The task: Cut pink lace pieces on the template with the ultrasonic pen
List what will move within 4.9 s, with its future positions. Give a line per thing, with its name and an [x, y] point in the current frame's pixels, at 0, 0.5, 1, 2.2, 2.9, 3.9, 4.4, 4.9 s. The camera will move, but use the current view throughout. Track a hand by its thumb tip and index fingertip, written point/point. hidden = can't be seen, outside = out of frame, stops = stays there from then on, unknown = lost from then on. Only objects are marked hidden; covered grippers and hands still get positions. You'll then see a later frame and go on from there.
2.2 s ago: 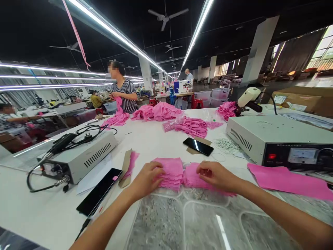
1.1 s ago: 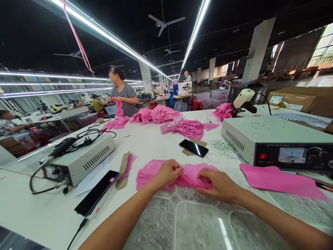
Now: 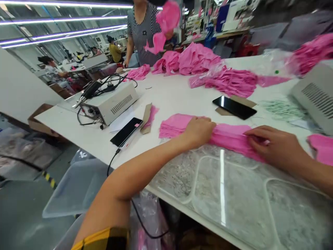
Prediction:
pink lace piece: hidden hidden hidden [257, 154] [262, 165] [211, 177] stops
left hand: [209, 128]/[212, 130] [211, 130]/[209, 126] [208, 129]/[206, 125] [211, 135]/[208, 130] [240, 153]/[237, 152] [186, 173]/[193, 179] [201, 144]/[206, 146] [208, 130]/[207, 125]
right hand: [247, 137]/[243, 136] [265, 138]/[252, 136] [256, 138]/[247, 138] [281, 152]/[270, 157] [277, 154]/[273, 165] [236, 178]/[230, 178] [206, 134]/[208, 135] [211, 131]/[210, 133]

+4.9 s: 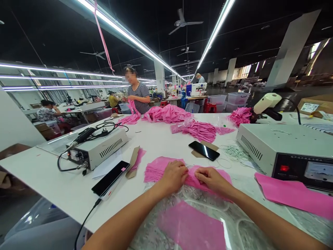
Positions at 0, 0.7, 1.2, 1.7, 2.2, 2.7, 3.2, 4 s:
pink lace piece: hidden hidden [206, 169] [251, 174] outside outside stops
left hand: [189, 174]/[188, 168] [190, 172]/[188, 166] [196, 176]/[191, 171] [223, 179]/[219, 177] outside [268, 205]/[267, 204] [273, 188]/[268, 181] [275, 186]/[269, 180]
right hand: [191, 174]/[191, 176] [185, 169]/[185, 165] [206, 159]/[203, 159] [270, 169]/[270, 174] outside outside [289, 189]/[288, 183] [292, 196]/[287, 194]

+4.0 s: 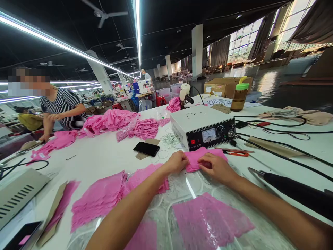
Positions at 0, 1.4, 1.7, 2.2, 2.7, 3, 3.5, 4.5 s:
sheer pink fabric piece: [198, 159] [214, 219] [214, 219] [219, 221] [237, 222] [239, 223] [242, 224] [237, 231]
left hand: [192, 162]/[191, 157] [187, 234]/[189, 244] [187, 232]/[189, 245] [202, 231]/[203, 240] [227, 219]/[230, 226] [227, 220]/[232, 226] [230, 220]/[232, 223] [233, 210]/[241, 222]
right hand: [200, 165]/[198, 164] [243, 217]/[239, 217] [243, 212]/[247, 223] [245, 215]/[247, 221] [245, 211]/[249, 222] [245, 210]/[252, 223] [244, 208]/[253, 220] [249, 208]/[257, 221]

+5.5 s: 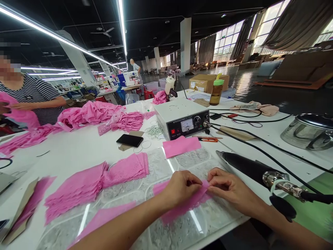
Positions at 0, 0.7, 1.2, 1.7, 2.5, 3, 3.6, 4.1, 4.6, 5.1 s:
sheer pink fabric piece: [191, 199] [190, 201] [187, 198] [173, 203] [175, 198] [175, 198] [182, 194] [184, 195] [196, 185] [196, 185]
sheer pink fabric piece: hidden [196, 187] [160, 201] [89, 239] outside outside [130, 191] stops
left hand: [198, 187]/[206, 188] [193, 181]/[197, 185] [165, 175]/[164, 177] [102, 206]/[102, 210] outside outside/[87, 248] [163, 218]/[172, 213] [168, 215]/[175, 207] [169, 216]/[176, 196] [171, 218]/[178, 195]
right hand: [205, 186]/[211, 196] [210, 187]/[218, 198] [205, 198]/[206, 199] [178, 210]/[181, 210] outside [145, 241]/outside [212, 195]/[207, 193] [211, 188]/[206, 188] [203, 181]/[197, 181] [214, 178]/[204, 178]

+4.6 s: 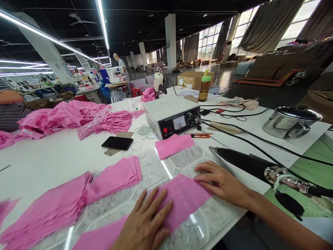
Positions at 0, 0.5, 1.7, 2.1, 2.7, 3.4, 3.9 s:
black ultrasonic pen: [251, 165] [251, 165] [251, 165] [254, 165] [286, 163] [266, 166] [264, 165]
left hand: [167, 226]/[174, 202] [170, 228]/[176, 200] [186, 209]/[196, 189] stops
right hand: [200, 181]/[193, 182] [210, 177]/[200, 178] [224, 197]/[215, 194] [228, 162]/[242, 147] [305, 153]/[281, 149] [276, 161]/[261, 163] [270, 160]/[257, 163]

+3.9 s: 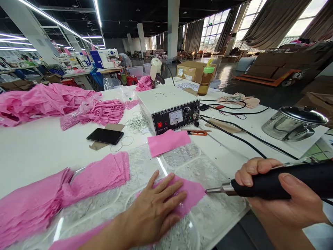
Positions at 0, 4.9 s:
left hand: [178, 216]/[188, 194] outside

